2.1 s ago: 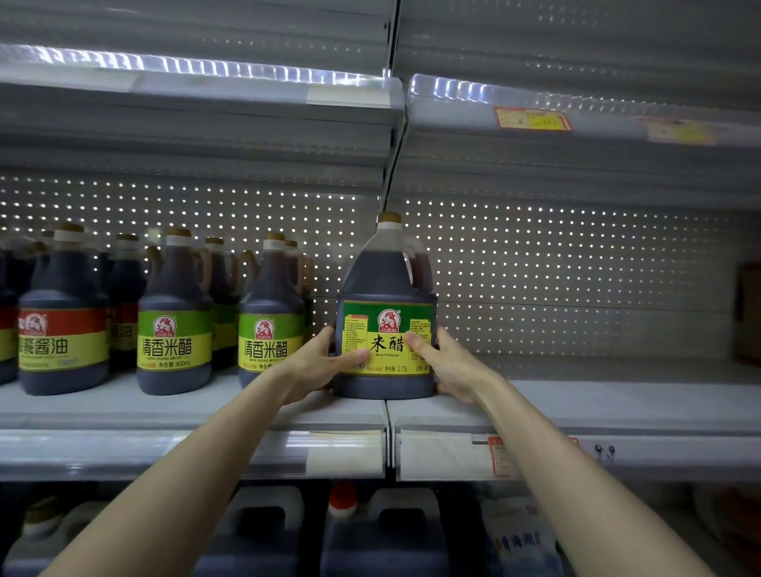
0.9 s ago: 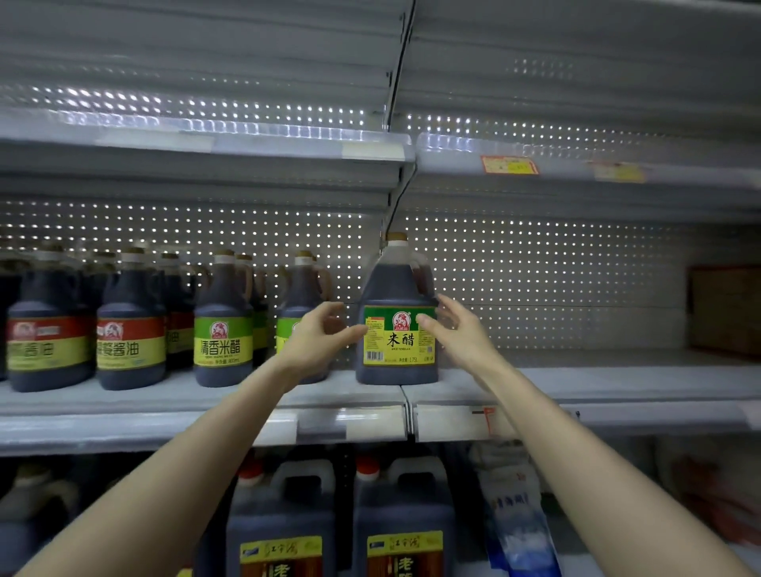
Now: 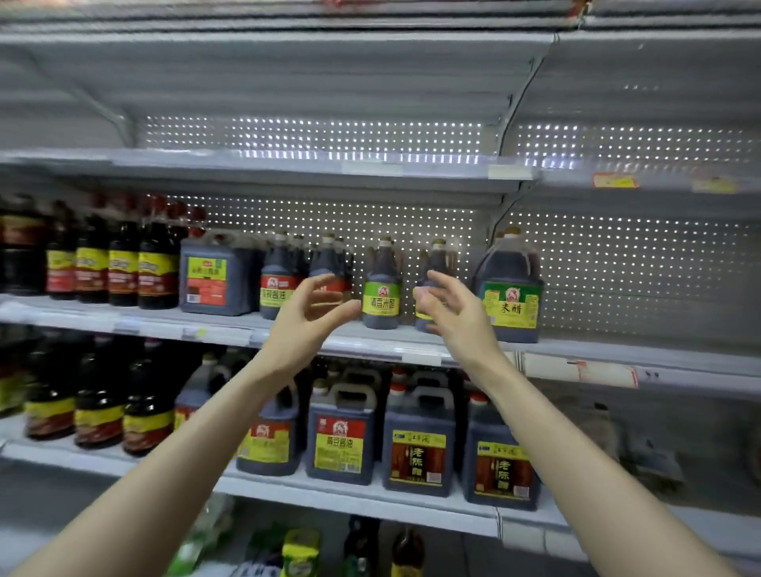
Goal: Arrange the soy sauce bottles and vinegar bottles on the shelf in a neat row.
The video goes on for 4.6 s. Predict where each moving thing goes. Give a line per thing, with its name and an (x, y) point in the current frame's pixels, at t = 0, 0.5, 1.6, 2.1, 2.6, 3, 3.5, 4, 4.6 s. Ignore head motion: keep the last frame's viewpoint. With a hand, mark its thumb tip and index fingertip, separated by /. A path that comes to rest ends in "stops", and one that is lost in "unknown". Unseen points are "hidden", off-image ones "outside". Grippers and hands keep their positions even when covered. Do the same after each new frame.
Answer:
dark soy sauce bottle with red cap: (50, 390) (50, 390) (50, 390) (50, 390) (50, 390) (50, 390) (56, 381) (65, 380) (67, 380)
left hand: (358, 302)/(341, 274) (157, 333)/(134, 297) outside outside outside outside (9, 401)/(28, 389) (17, 410)/(34, 395) (25, 411)/(47, 395)
right hand: (416, 289)/(425, 269) (259, 309)/(274, 284) outside outside outside outside/(26, 363) (12, 383)/(69, 385) (32, 400)/(71, 393) (33, 401)/(69, 393)

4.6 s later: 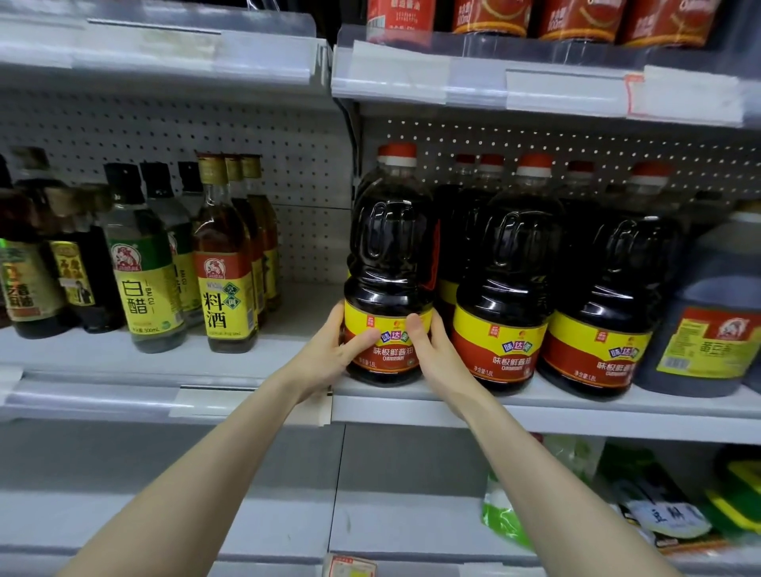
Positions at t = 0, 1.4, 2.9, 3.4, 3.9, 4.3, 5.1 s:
left hand: (380, 331)/(370, 299) (372, 326)/(365, 304) (456, 329)/(431, 315) (522, 354)/(463, 321) (502, 340)/(489, 308) (497, 337)/(479, 303) (494, 337)/(474, 303)
right hand: (407, 310)/(409, 292) (404, 314)/(402, 296) (532, 326)/(525, 316) (561, 341)/(553, 314) (535, 313)/(529, 295) (525, 322)/(520, 300) (527, 325)/(516, 300)

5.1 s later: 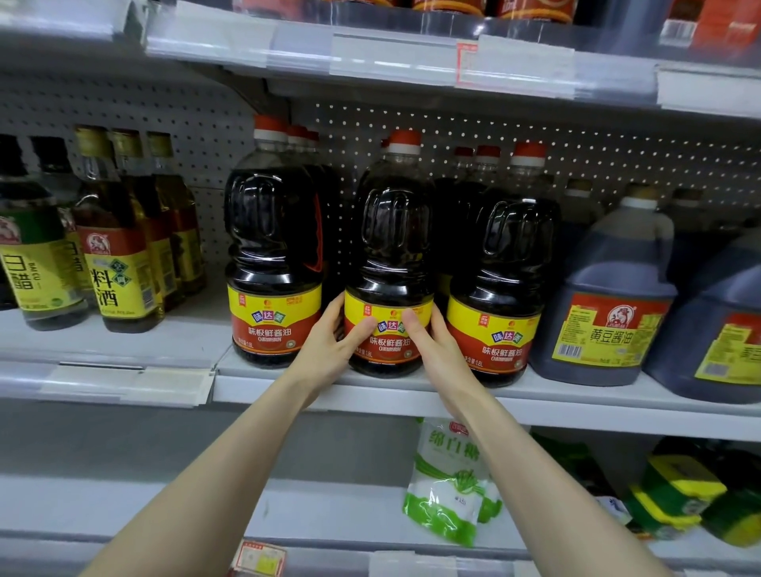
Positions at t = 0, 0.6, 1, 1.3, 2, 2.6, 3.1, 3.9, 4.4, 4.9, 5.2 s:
dark soy sauce bottle with red cap: (504, 268) (504, 268) (504, 268) (504, 268) (504, 268) (501, 265) (492, 264) stops
left hand: (376, 319)/(365, 285) (375, 318)/(368, 286) (373, 318)/(368, 287) (372, 319)/(366, 290) (420, 338)/(400, 321) (500, 340)/(466, 306) (485, 337)/(463, 303) (488, 339)/(452, 306) (485, 338)/(465, 300) (488, 329)/(457, 309) (531, 329)/(497, 315)
right hand: (403, 307)/(409, 283) (400, 305)/(407, 285) (399, 307)/(407, 285) (398, 307)/(408, 285) (479, 332)/(482, 319) (524, 323)/(519, 297) (515, 319)/(511, 295) (516, 322)/(508, 297) (514, 320)/(509, 295) (528, 326)/(521, 304) (597, 319)/(591, 302)

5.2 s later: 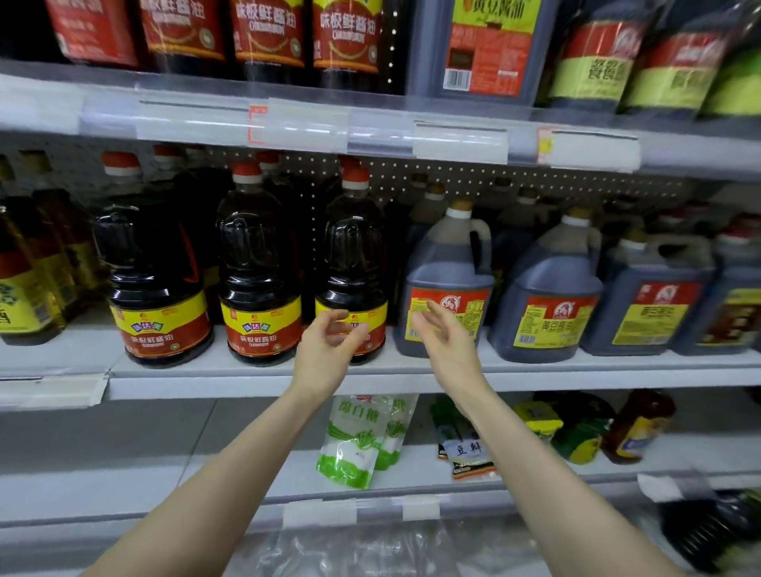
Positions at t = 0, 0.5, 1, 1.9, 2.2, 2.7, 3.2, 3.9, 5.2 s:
left hand: (365, 323)/(349, 310) (435, 320)/(401, 296) (441, 310)/(422, 291) (431, 310)/(417, 291) (433, 310)/(416, 291) (433, 310)/(419, 291) (432, 310)/(419, 292) (433, 311)/(417, 292) (555, 324)/(505, 301)
right hand: (414, 313)/(425, 295) (474, 304)/(496, 289) (471, 295)/(476, 288) (465, 302)/(468, 294) (467, 303)/(466, 295) (469, 302)/(467, 294) (469, 304)/(468, 294) (467, 301)/(467, 294) (595, 316)/(595, 301)

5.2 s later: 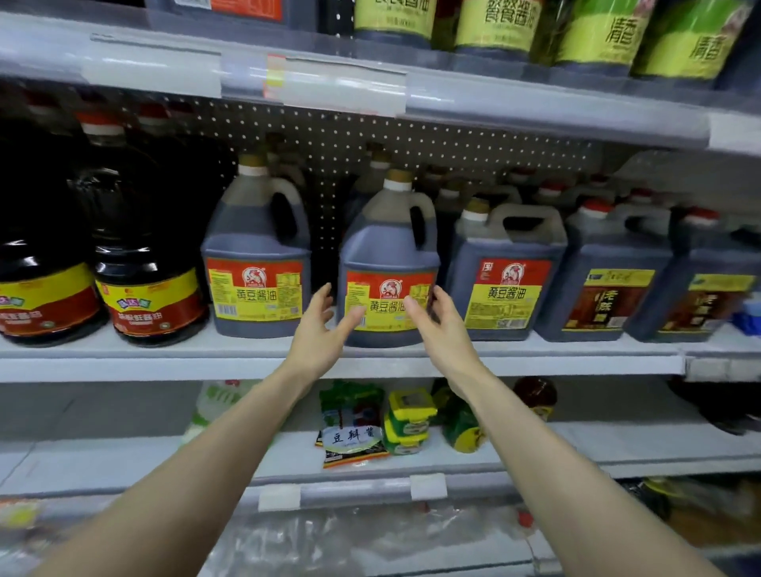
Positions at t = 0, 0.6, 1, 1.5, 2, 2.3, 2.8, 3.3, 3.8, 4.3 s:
left hand: (364, 305)/(329, 279) (370, 304)/(352, 278) (369, 300)/(353, 277) (363, 300)/(354, 280) (369, 300)/(341, 279) (363, 300)/(348, 280) (362, 301)/(347, 279) (361, 304)/(346, 284) (404, 311)/(378, 291) (475, 309)/(439, 286)
right hand: (405, 295)/(426, 280) (403, 292)/(420, 273) (401, 285)/(419, 270) (401, 287)/(414, 276) (400, 286)/(412, 275) (400, 288)/(411, 275) (398, 285)/(411, 275) (399, 291)/(410, 277) (476, 304)/(483, 286) (541, 305)/(551, 290)

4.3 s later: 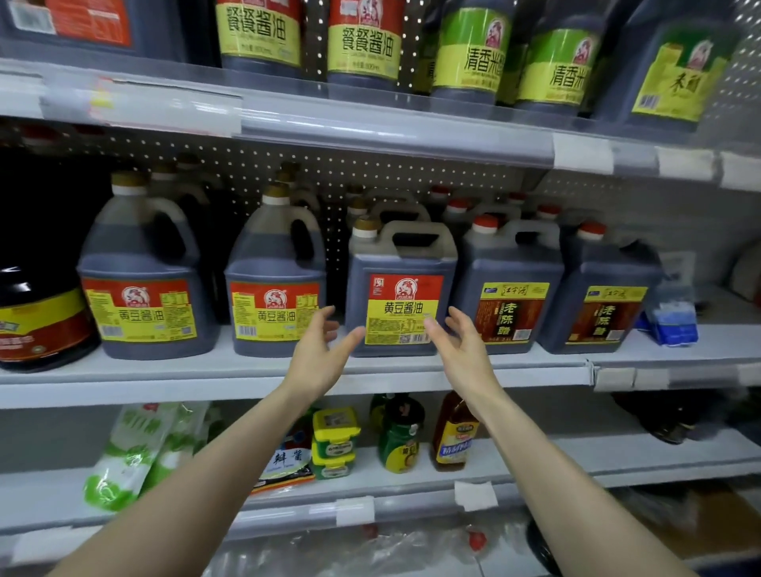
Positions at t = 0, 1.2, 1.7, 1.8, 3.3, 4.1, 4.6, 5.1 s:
left hand: (361, 322)/(334, 299) (384, 315)/(357, 288) (382, 313)/(357, 289) (381, 310)/(356, 289) (380, 313)/(358, 291) (397, 310)/(371, 291) (485, 317)/(451, 295) (488, 308)/(465, 291)
right hand: (425, 317)/(446, 302) (422, 304)/(431, 291) (418, 303)/(429, 290) (418, 301)/(429, 289) (419, 303)/(426, 290) (460, 312)/(465, 298) (538, 301)/(553, 288) (525, 296)/(528, 282)

